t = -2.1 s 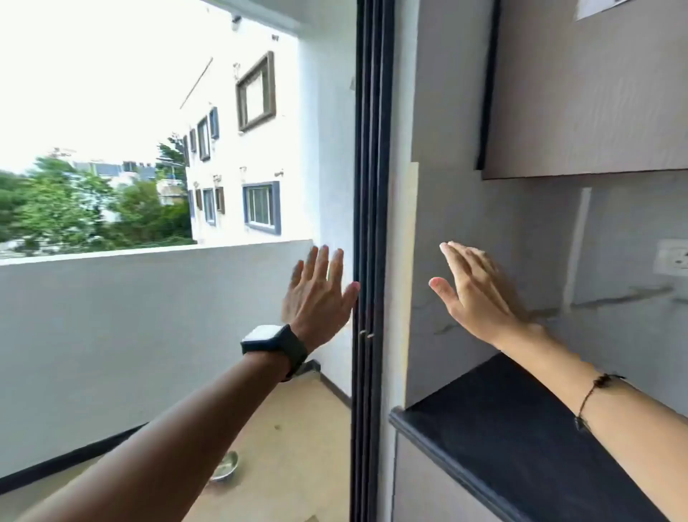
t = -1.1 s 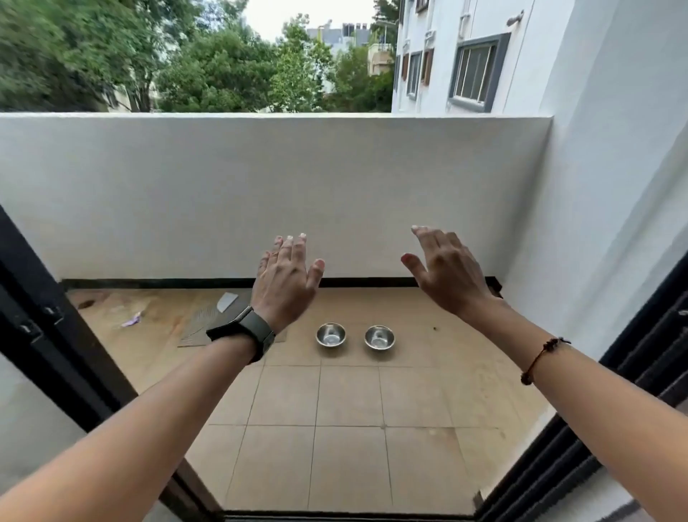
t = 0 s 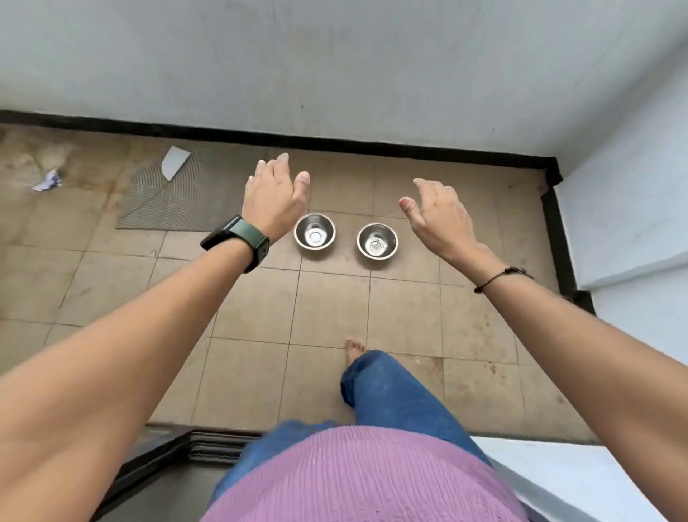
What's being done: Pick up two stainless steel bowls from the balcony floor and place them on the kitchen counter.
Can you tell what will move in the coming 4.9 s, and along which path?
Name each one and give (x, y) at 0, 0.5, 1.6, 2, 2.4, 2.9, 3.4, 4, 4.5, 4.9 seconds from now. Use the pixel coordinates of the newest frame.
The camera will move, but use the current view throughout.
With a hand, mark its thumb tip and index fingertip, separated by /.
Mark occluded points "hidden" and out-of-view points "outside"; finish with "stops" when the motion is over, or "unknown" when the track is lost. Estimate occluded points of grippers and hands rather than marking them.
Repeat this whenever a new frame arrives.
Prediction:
stainless steel bowl: (315, 232) (315, 232) (311, 236) (310, 238) (335, 218) (393, 171) (412, 292) outside outside outside
stainless steel bowl: (377, 242) (377, 242) (379, 245) (379, 235) (406, 209) (450, 228) (412, 422) outside outside hidden
left hand: (302, 173)/(281, 155) (333, 148)/(318, 144) unknown
right hand: (404, 198)/(418, 180) (400, 161)/(408, 157) (391, 249)/(398, 247) (391, 245)/(391, 239) (413, 226)/(415, 220) (429, 256)/(440, 251) (363, 434)/(372, 443) outside outside unknown

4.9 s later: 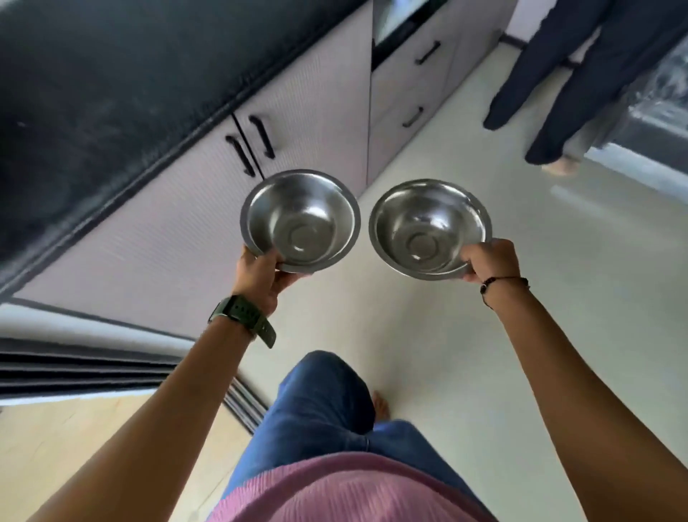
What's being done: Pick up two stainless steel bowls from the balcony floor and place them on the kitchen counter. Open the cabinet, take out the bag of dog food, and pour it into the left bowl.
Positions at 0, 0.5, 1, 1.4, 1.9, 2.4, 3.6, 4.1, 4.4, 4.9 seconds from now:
stainless steel bowl: (300, 221) (298, 35) outside outside outside outside outside stops
stainless steel bowl: (430, 229) (417, 28) outside outside outside outside outside hidden hidden hidden
left hand: (288, 256)/(281, 231) (292, 73)/(275, 57) (184, 5)/outside (137, 13)/(115, 16) (66, 10)/(57, 18) outside/(44, 1) outside unknown
right hand: (465, 260)/(461, 254) (452, 44)/(449, 22) outside outside outside outside outside unknown

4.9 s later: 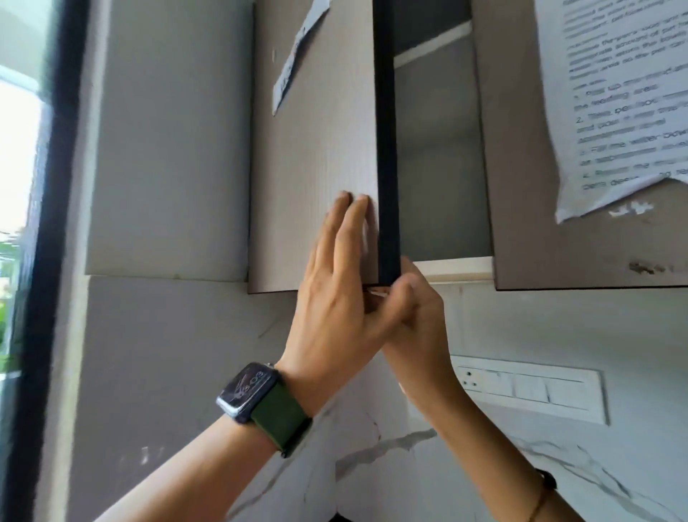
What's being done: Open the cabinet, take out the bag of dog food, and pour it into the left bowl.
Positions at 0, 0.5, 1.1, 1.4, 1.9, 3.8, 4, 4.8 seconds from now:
cabinet door with WS 19 label: (320, 140) (197, 126) (139, 126) (136, 138) (171, 201) stops
left hand: (405, 269)/(359, 191) (126, 248)/(86, 173) outside outside (122, 289)/(99, 241) unknown
right hand: (353, 286)/(351, 278) (192, 296)/(179, 265) (53, 329)/(20, 314) (40, 328)/(16, 306) (215, 344)/(199, 319) unknown

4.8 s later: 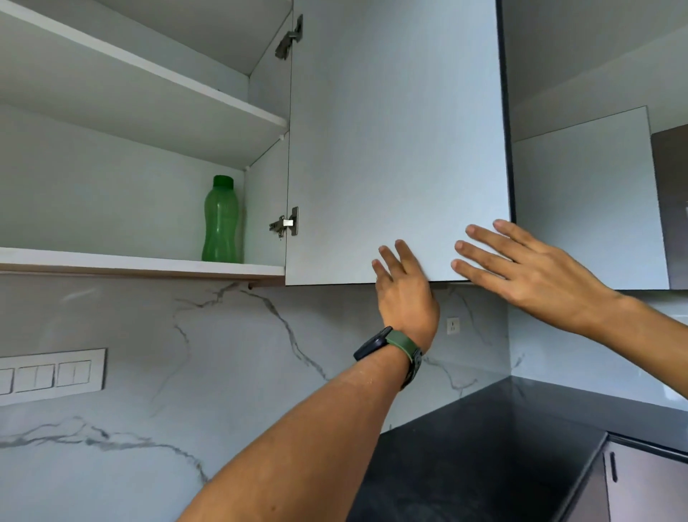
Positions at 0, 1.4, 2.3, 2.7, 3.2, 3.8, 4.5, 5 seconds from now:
left hand: (417, 290)/(393, 239) outside outside outside outside outside outside outside
right hand: (505, 257)/(466, 249) outside outside outside outside outside outside outside

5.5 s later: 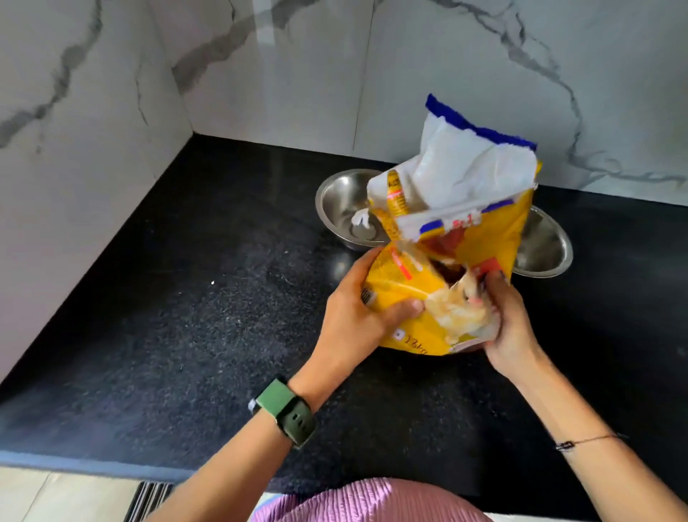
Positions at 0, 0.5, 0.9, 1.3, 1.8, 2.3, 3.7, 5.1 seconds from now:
yellow dog food bag: (449, 248) (469, 209) (470, 193) (476, 182) (480, 177) (483, 176) (472, 197) (478, 183)
left hand: (425, 307)/(393, 250) (452, 219)/(423, 204) (459, 212)/(421, 195) (467, 203)/(427, 192) (471, 203)/(430, 187) (477, 203)/(433, 184) (467, 204)/(430, 199) (469, 196)/(427, 185)
right hand: (483, 270)/(459, 270) (506, 179)/(478, 203) (505, 170)/(484, 193) (510, 161)/(493, 185) (517, 158)/(501, 174) (527, 159)/(515, 171) (506, 169)/(502, 185) (519, 156)/(501, 169)

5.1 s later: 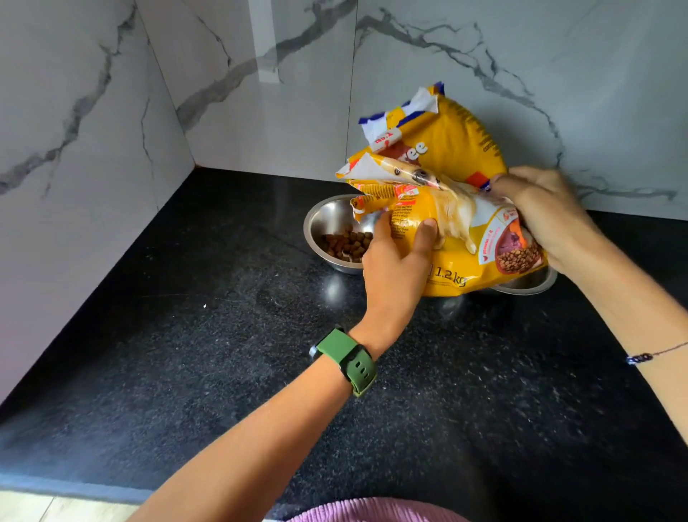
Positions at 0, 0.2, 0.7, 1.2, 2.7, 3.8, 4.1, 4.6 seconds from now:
yellow dog food bag: (446, 205) (444, 220) (444, 219) (442, 212) (441, 204) (441, 208) (443, 204) (440, 210)
right hand: (483, 179)/(468, 191) (472, 188)/(467, 208) (471, 186)/(467, 207) (475, 186)/(471, 206) (482, 180)/(477, 199) (494, 173)/(489, 188) (502, 171)/(499, 190) (493, 179)/(492, 199)

